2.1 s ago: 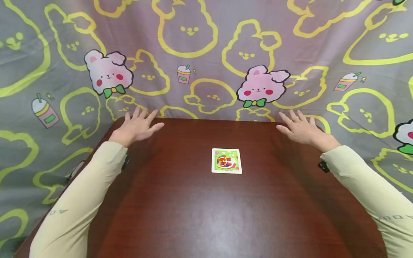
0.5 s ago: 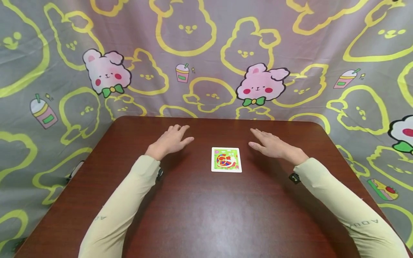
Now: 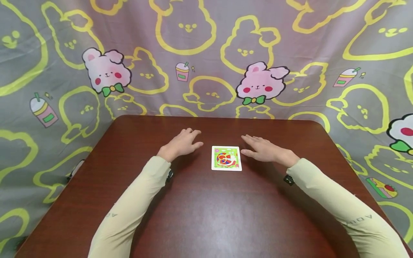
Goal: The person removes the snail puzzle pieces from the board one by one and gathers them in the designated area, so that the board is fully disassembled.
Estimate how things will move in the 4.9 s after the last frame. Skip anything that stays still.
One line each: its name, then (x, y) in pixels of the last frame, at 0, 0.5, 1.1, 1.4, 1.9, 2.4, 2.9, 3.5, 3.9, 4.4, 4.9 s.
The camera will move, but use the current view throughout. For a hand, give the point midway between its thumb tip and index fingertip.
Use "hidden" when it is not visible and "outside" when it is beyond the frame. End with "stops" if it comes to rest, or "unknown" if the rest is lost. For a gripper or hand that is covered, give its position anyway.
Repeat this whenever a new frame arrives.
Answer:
left hand: (201, 138) (213, 144) (215, 152) stops
right hand: (242, 145) (236, 151) (236, 157) (237, 159) unknown

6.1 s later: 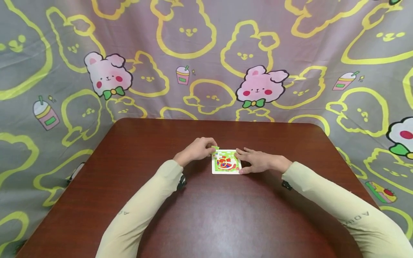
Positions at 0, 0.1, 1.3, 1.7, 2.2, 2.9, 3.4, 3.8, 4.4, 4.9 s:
green and pink corner puzzle piece: (215, 148) (213, 148) (178, 149) (173, 153) stops
left hand: (216, 149) (214, 149) (178, 147) (172, 152) (171, 152) (177, 147) (194, 143) (205, 145) (218, 150) (223, 155)

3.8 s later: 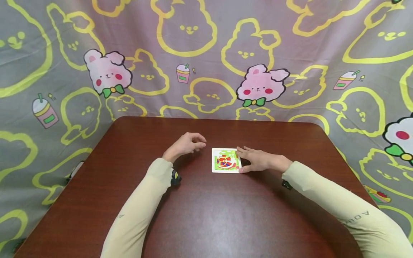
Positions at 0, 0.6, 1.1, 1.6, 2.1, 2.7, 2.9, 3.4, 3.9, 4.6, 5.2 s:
green edge puzzle piece: (226, 153) (226, 153) (226, 153) (226, 153) (226, 153) (226, 152) (225, 152) (227, 152) (225, 149) (212, 142) (196, 147)
left hand: (205, 144) (218, 149) (223, 154) (223, 154) (223, 153) (224, 153) (223, 153) (224, 152) (223, 149) (209, 141) (193, 145)

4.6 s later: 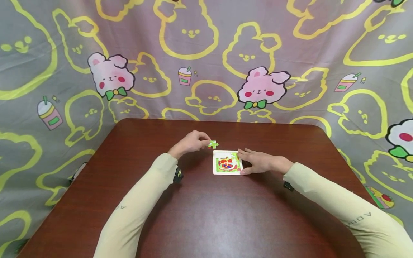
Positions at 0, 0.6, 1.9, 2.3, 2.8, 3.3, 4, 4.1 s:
green edge puzzle piece: (213, 144) (197, 149) (188, 156) stops
left hand: (210, 143) (194, 147) (186, 154) (192, 148) (204, 148) (218, 152) (231, 154) (232, 154)

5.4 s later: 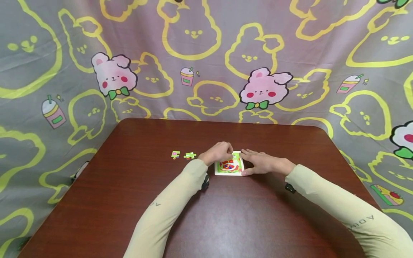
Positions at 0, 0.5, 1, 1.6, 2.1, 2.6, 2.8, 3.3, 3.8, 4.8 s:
green corner puzzle piece: (236, 156) (236, 156) (237, 155) (232, 150) (217, 148) (208, 151) (206, 153) (205, 155) (204, 156) (205, 158)
left hand: (231, 155) (233, 152) (235, 152) (230, 148) (215, 146) (205, 150) (203, 151) (202, 153) (203, 154) (216, 153)

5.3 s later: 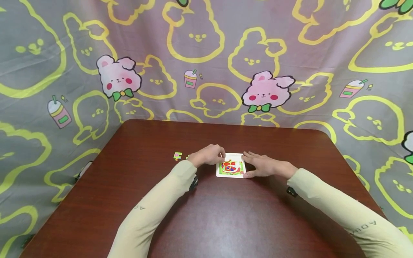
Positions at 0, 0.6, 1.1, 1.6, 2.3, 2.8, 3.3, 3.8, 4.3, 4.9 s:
red and green snail shell puzzle piece: (223, 164) (223, 164) (224, 165) (224, 164) (225, 165) (225, 164) (225, 165) (224, 163) (223, 160) (211, 153)
left hand: (223, 160) (226, 162) (227, 163) (227, 162) (227, 165) (227, 166) (225, 167) (224, 167) (224, 162) (212, 154)

